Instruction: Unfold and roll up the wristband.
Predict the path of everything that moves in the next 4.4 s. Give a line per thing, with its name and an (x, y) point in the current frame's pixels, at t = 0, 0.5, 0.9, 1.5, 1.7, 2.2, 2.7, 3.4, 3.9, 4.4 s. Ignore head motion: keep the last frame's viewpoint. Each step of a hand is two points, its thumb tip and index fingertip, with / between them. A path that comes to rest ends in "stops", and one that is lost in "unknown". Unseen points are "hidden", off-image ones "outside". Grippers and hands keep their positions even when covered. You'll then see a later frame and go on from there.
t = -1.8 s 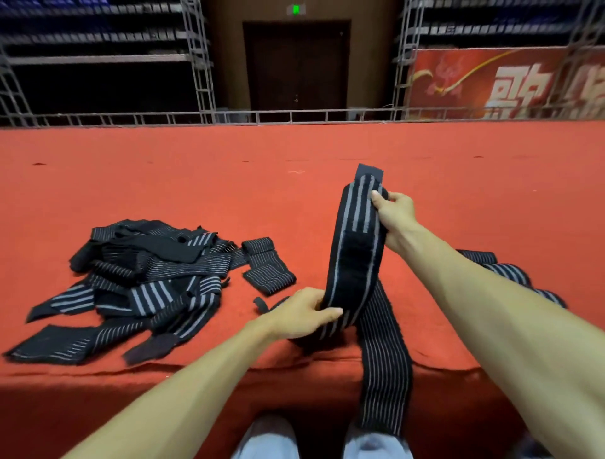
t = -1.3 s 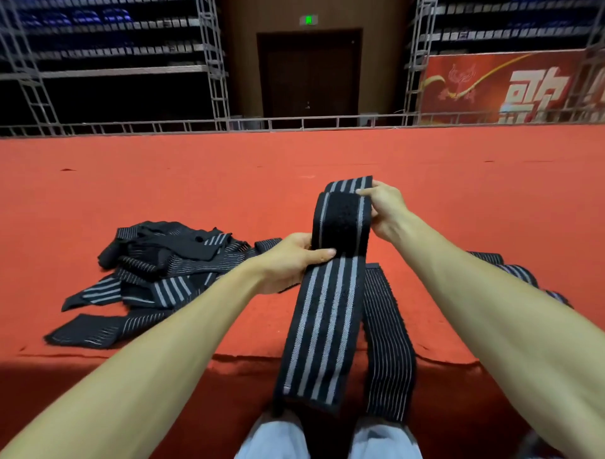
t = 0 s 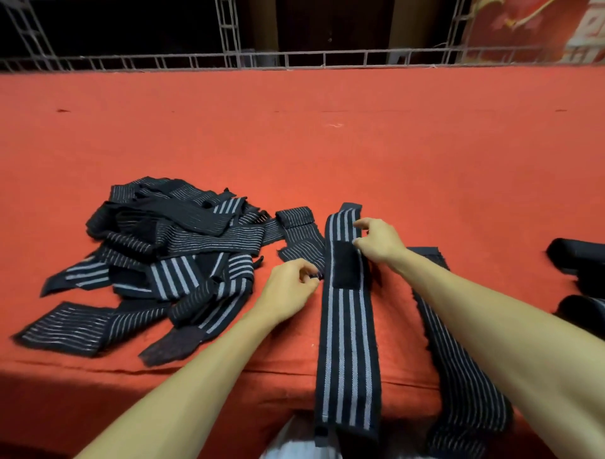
black pinstriped wristband: (302, 238) (302, 238) (286, 245) (268, 233) (296, 284) (326, 339) (329, 324) (320, 317) (413, 297) outside
left hand: (314, 278)/(318, 274) (245, 270)/(253, 269) (248, 271)/(252, 266) (249, 227)/(269, 219) (259, 239)/(282, 267) (280, 269)/(296, 266) (290, 249)/(290, 243) (281, 206)/(276, 209) (378, 200)/(371, 213) outside/(599, 252)
right hand: (361, 241)/(355, 224) (312, 249)/(303, 236) (296, 255)/(298, 242) (289, 208)/(297, 216) (311, 267)/(334, 274) (325, 269)/(330, 278) (314, 245)/(307, 241) (305, 206)/(303, 211) (447, 158)/(445, 158) outside

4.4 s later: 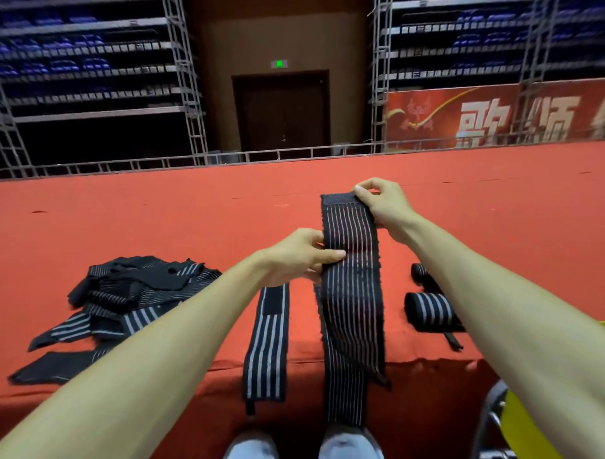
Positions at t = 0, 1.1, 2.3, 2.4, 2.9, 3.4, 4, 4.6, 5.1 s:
black pinstriped wristband: (353, 279) (384, 349) (378, 338) (377, 331) (351, 302) (343, 341) (343, 341) (345, 348) (338, 317)
left hand: (342, 252)/(347, 252) (360, 306)/(351, 306) (364, 308)/(337, 290) (367, 307)/(338, 289) (349, 296)/(352, 298) (334, 319)/(328, 314) (321, 282)/(319, 279) (321, 284)/(319, 283) (316, 253)/(319, 257)
right hand: (355, 187)/(352, 193) (364, 279)/(367, 279) (360, 270)/(365, 268) (361, 260)/(363, 259) (350, 228)/(353, 235) (343, 274)/(344, 272) (335, 283)/(338, 280) (335, 285)/(335, 282) (333, 259)/(332, 257)

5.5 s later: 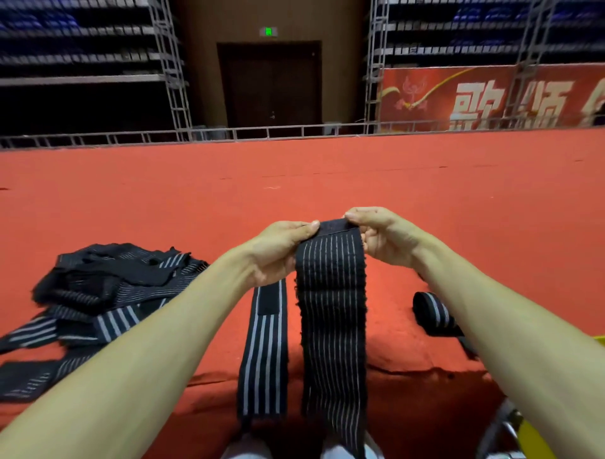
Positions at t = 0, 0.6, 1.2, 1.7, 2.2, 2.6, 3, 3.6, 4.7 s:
black pinstriped wristband: (333, 322) (303, 334) (300, 334) (303, 329) (300, 327) (303, 330) (303, 329) (304, 325) (300, 315)
left hand: (321, 226)/(333, 236) (286, 261)/(290, 262) (281, 268)/(289, 272) (287, 276)/(291, 271) (283, 278)/(289, 272) (289, 273)/(293, 268) (279, 266)/(290, 273) (284, 276)/(287, 265) (283, 267)/(289, 270)
right hand: (340, 220)/(347, 225) (302, 251)/(296, 262) (295, 274)/(291, 272) (298, 278)/(298, 269) (297, 267)/(293, 276) (297, 274)/(296, 270) (295, 278)/(296, 272) (301, 261)/(294, 269) (298, 282)/(296, 270)

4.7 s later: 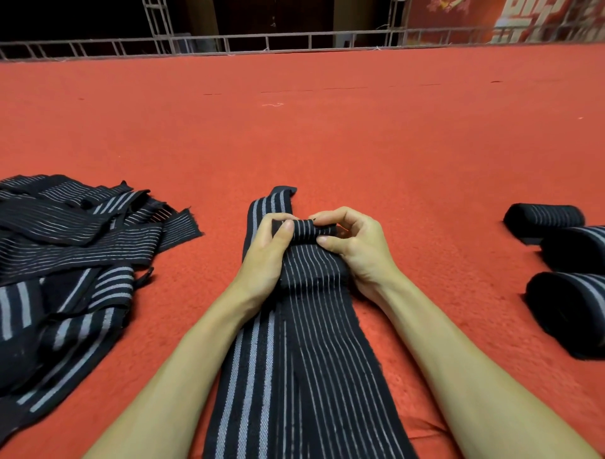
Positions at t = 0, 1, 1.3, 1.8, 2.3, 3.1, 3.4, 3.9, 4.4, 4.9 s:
black pinstriped wristband: (321, 303) (321, 283) (315, 276) (318, 267) (312, 262) (311, 255) (313, 252) (315, 245) (309, 235) (407, 234)
black pinstriped wristband: (288, 379) (294, 351) (292, 338) (291, 320) hidden hidden hidden hidden hidden hidden
left hand: (292, 218)/(301, 223) (291, 216)/(297, 209) (291, 222)/(296, 218) (302, 243)/(308, 214) (293, 217)/(298, 210) (302, 250)/(307, 210) (319, 239)/(308, 212) (308, 233)/(306, 221) (304, 253)/(297, 210) (389, 245)/(387, 216)
right hand: (316, 243)/(315, 224) (310, 229)/(302, 217) (311, 243)/(305, 215) (320, 203)/(309, 231) (325, 220)/(312, 217) (321, 199)/(311, 232) (322, 215)/(321, 227) (336, 245)/(324, 224) (324, 225)/(321, 219) (423, 224)/(421, 212)

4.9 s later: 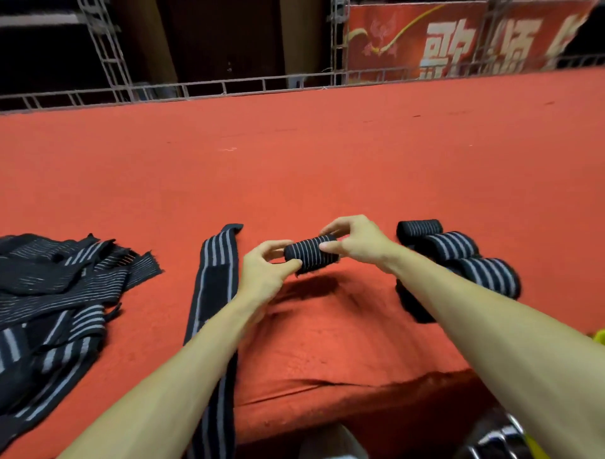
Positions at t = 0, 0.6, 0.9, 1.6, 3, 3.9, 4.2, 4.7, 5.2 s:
black pinstriped wristband: (311, 254) (411, 259) stops
black pinstriped wristband: hidden hidden hidden (52, 297) (68, 294) (282, 319) (294, 313) (281, 331) (350, 269)
left hand: (299, 263)/(295, 242) (396, 264)/(393, 255) (361, 253)/(363, 250) (65, 325)/(85, 319) (91, 320)/(92, 296) (195, 311)/(190, 304) (199, 317)/(186, 323) (221, 274)/(211, 266) (343, 279)/(350, 265)
right hand: (321, 246)/(321, 237) (440, 230)/(432, 224) (411, 231)/(404, 226) (158, 303)/(157, 295) (169, 272)/(183, 279) (285, 281)/(278, 273) (232, 301)/(229, 297) (227, 259)/(251, 276) (352, 89)/(352, 90)

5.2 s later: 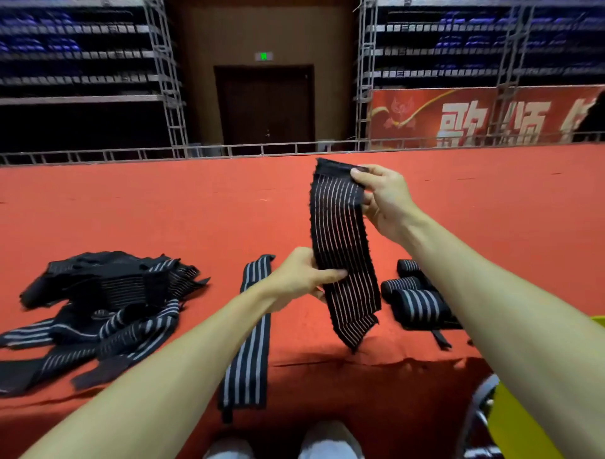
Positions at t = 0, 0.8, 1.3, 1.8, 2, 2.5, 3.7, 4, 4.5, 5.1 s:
black pinstriped wristband: (342, 251) (332, 328) (334, 345) (339, 348) (341, 357) stops
black pinstriped wristband: (132, 289) (132, 289) (132, 289) (132, 289) (132, 289) (132, 289) (278, 298) (301, 298) (289, 303) (305, 308)
black wristband with wide grey stripes: hidden hidden hidden hidden hidden (151, 265) (168, 272) (193, 285) (203, 292) (197, 290)
left hand: (344, 273)/(348, 265) (320, 300)/(318, 309) (322, 309)/(313, 299) (298, 311)/(306, 306) (239, 310)/(251, 308) (166, 314)/(175, 313) (219, 298)/(219, 275) (248, 308)/(251, 276) (249, 317)/(257, 302) (229, 310)/(229, 303)
right hand: (351, 173)/(350, 174) (334, 255)/(337, 253) (327, 280)/(333, 275) (327, 291)/(323, 284) (291, 290)/(285, 284) (201, 283)/(199, 274) (311, 280)/(320, 289) (337, 289)/(347, 297) (254, 265)/(259, 265) (264, 273)/(269, 282)

